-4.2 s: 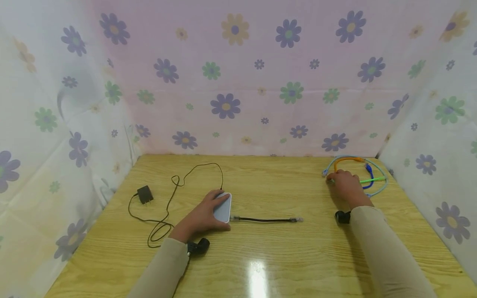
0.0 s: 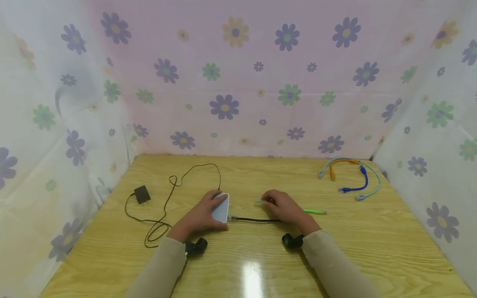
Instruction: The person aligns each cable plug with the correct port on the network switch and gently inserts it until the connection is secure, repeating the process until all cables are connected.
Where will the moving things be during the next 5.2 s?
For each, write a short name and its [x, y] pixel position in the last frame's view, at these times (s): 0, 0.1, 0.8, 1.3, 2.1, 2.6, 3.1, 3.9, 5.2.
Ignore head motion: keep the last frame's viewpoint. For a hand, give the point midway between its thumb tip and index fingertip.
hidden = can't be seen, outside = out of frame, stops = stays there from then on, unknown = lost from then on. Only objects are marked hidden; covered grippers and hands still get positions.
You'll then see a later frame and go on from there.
green ethernet cable: [306, 210] [306, 210] [293, 211] [284, 213] [277, 215] [275, 213] [274, 213] stops
right hand: [258, 202] [256, 202] [246, 206] [238, 208] [232, 211] stops

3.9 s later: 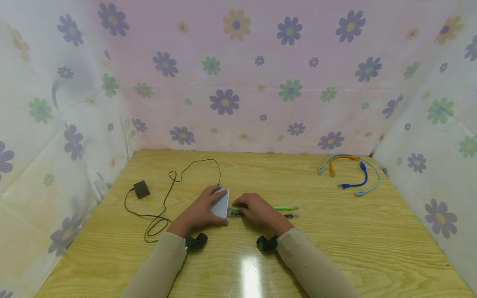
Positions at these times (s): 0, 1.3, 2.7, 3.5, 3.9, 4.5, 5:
green ethernet cable: [276, 208] [275, 208] [274, 209] [263, 211] stops
right hand: [229, 208] [228, 208] [227, 208] [238, 209] [249, 200] [275, 194] [297, 190]

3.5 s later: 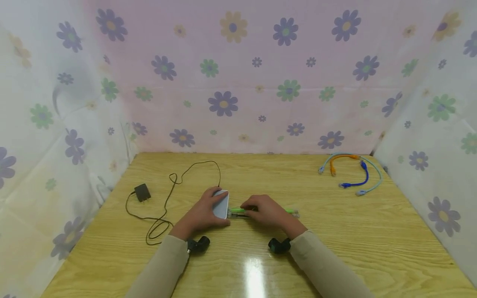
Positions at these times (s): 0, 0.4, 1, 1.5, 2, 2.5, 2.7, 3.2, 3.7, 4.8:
right hand: [238, 210] [249, 201] [275, 194] [297, 190] [313, 186] [324, 184] [328, 182] [334, 184] [341, 184] [326, 184]

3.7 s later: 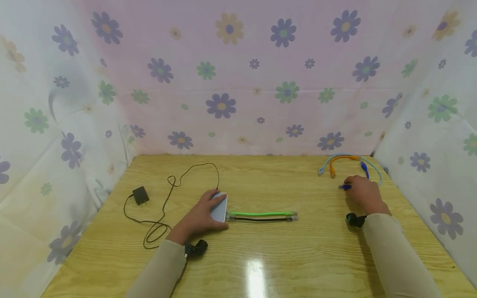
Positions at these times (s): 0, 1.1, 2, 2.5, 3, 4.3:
dark blue ethernet cable: [367, 176] [358, 180] [342, 190] [328, 193] [320, 192] [300, 195]
right hand: [341, 186] [326, 186] [305, 192] [292, 198] [284, 198] [261, 203]

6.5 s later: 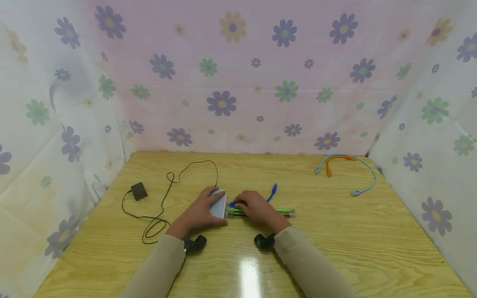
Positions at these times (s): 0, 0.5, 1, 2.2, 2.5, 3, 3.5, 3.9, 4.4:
dark blue ethernet cable: [269, 199] [267, 200] [267, 200] [265, 199] [265, 198] [264, 198] [264, 199] [265, 200] [255, 205]

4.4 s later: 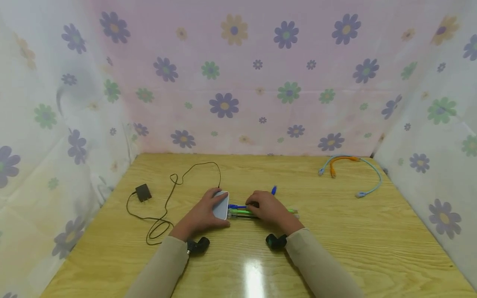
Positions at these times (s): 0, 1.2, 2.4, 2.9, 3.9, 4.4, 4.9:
right hand: [240, 207] [271, 196] [296, 183] [303, 178] [318, 173] [321, 174] [324, 176]

